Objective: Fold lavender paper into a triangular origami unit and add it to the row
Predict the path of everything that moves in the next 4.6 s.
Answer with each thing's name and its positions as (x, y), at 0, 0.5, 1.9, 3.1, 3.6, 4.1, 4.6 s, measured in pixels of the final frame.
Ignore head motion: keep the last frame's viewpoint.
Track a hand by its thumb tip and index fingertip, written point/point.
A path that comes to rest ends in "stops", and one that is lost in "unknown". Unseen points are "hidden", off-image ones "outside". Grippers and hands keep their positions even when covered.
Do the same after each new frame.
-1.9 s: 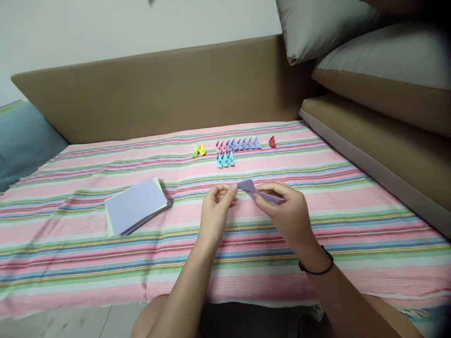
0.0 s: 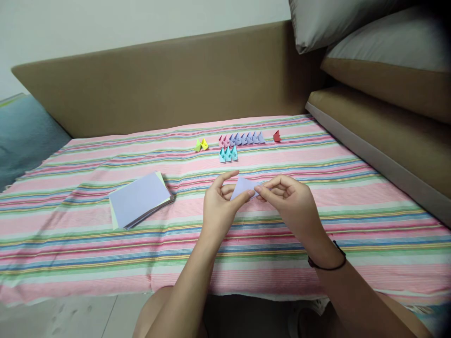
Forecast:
folded lavender origami paper: (243, 188) (247, 191) (248, 193) (245, 192) (247, 193) (250, 193) (248, 199)
left hand: (257, 192)/(240, 172) (249, 184)/(250, 185) (246, 181)/(246, 193) (241, 181)/(243, 194) (247, 184)/(242, 194) (246, 183)/(243, 188) (243, 181)/(243, 187)
right hand: (256, 189)/(263, 193) (256, 190)/(265, 192) (246, 190)/(249, 205) (261, 179)/(253, 205) (244, 195)/(251, 213) (249, 193)/(253, 209) (261, 181)/(258, 207)

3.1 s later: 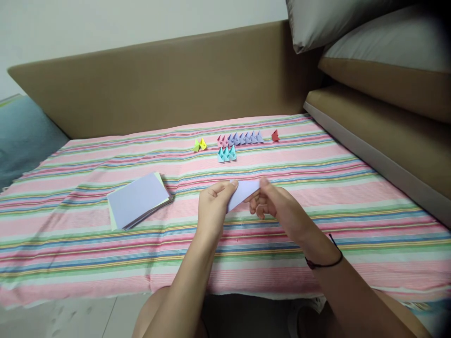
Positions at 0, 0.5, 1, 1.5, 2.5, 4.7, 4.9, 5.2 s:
folded lavender origami paper: (243, 192) (244, 193) (248, 193) (246, 198) (247, 197) (245, 197) (245, 197) (252, 196)
right hand: (258, 179)/(251, 205) (242, 195)/(249, 212) (247, 193)/(251, 208) (259, 180)/(256, 207) (246, 196)/(250, 207) (244, 197)/(248, 208) (244, 196)/(250, 209) (251, 195)/(259, 213)

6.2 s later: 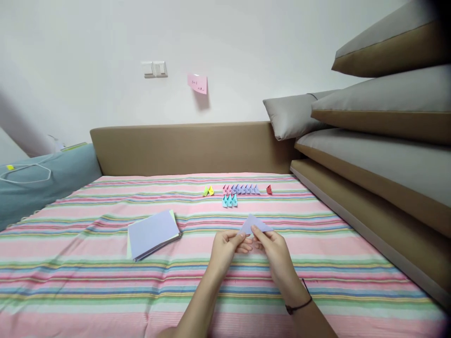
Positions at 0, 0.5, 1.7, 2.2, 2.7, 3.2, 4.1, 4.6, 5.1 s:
folded lavender origami paper: (252, 226) (257, 232) (250, 242) (259, 237) (258, 238) (259, 236) (255, 237) (251, 238) (261, 240)
left hand: (250, 231)/(252, 240) (258, 241)/(255, 249) (252, 235)/(248, 245) (255, 236)/(259, 232) (255, 237)/(260, 232) (252, 233)/(259, 231) (254, 234)/(248, 224) (248, 231)/(247, 234) (253, 235)/(250, 231)
right hand: (251, 226)/(253, 235) (258, 234)/(257, 237) (263, 231)/(269, 246) (275, 225)/(270, 232) (266, 232)/(263, 226) (264, 232)/(266, 227) (259, 237)/(263, 225) (256, 243)/(254, 237) (258, 240)/(258, 237)

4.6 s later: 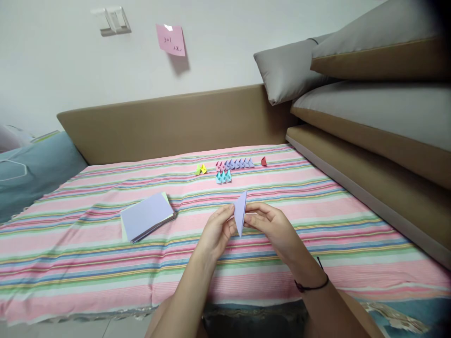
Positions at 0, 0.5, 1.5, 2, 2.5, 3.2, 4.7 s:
folded lavender origami paper: (240, 212) (251, 213) (246, 213) (243, 211) (247, 209) (253, 217) (253, 213)
left hand: (237, 206)/(237, 208) (242, 208)/(240, 205) (239, 212)/(246, 202) (242, 209)/(238, 203) (250, 215)/(240, 209) (261, 230)/(252, 222) (254, 214)/(252, 227)
right hand: (245, 216)/(243, 211) (248, 213)/(248, 210) (252, 212)/(247, 201) (250, 213)/(244, 198) (251, 210)/(254, 199) (253, 206)/(251, 209) (253, 209)/(252, 209)

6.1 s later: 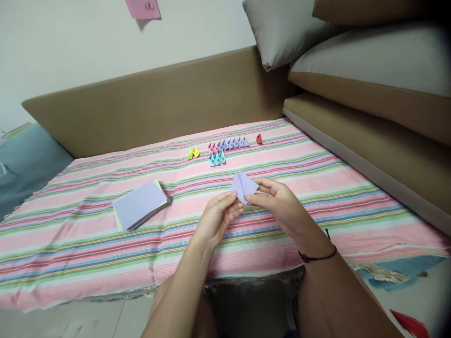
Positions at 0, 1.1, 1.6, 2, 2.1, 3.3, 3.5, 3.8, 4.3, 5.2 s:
folded lavender origami paper: (243, 187) (228, 190) (230, 193) (229, 195) (230, 195) (230, 211) (229, 213) (228, 214) (230, 208) (236, 187)
left hand: (240, 193)/(240, 195) (231, 190)/(232, 190) (225, 187)/(228, 189) (225, 188)/(225, 191) (238, 201)/(232, 186) (236, 203)/(236, 202) (237, 203)/(235, 203) (235, 199)/(228, 196) (235, 197)/(232, 200) (239, 195)/(236, 207)
right hand: (246, 198)/(242, 185) (233, 201)/(237, 206) (231, 206)/(234, 214) (232, 205)/(235, 216) (233, 208)/(237, 218) (237, 220)/(246, 231) (236, 220)/(244, 231) (234, 220)/(242, 230) (234, 219)/(240, 227) (236, 197)/(242, 208)

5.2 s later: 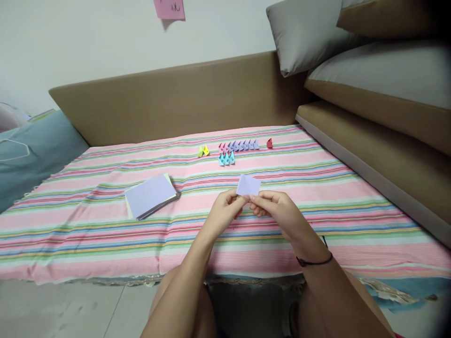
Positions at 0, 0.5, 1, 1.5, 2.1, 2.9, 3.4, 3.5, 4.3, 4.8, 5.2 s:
folded lavender origami paper: (248, 186) (248, 186) (250, 188) (251, 200) (250, 193) (241, 196) (250, 202) stops
left hand: (251, 194)/(245, 206) (245, 188)/(240, 207) (244, 188)/(238, 203) (250, 194)/(247, 199) (248, 191)/(241, 187) (242, 190)/(235, 181) (256, 197)/(251, 191) (254, 196)/(249, 189) (251, 191)/(248, 184) (248, 190)/(248, 186) (246, 190)/(247, 189)
right hand: (248, 196)/(252, 207) (249, 197)/(254, 209) (248, 199)/(254, 210) (249, 198)/(250, 195) (251, 195)/(253, 187) (245, 203)/(244, 196) (256, 189)/(255, 194) (255, 190)/(256, 191) (253, 195)/(258, 197) (254, 193)/(258, 196) (253, 196)/(257, 198)

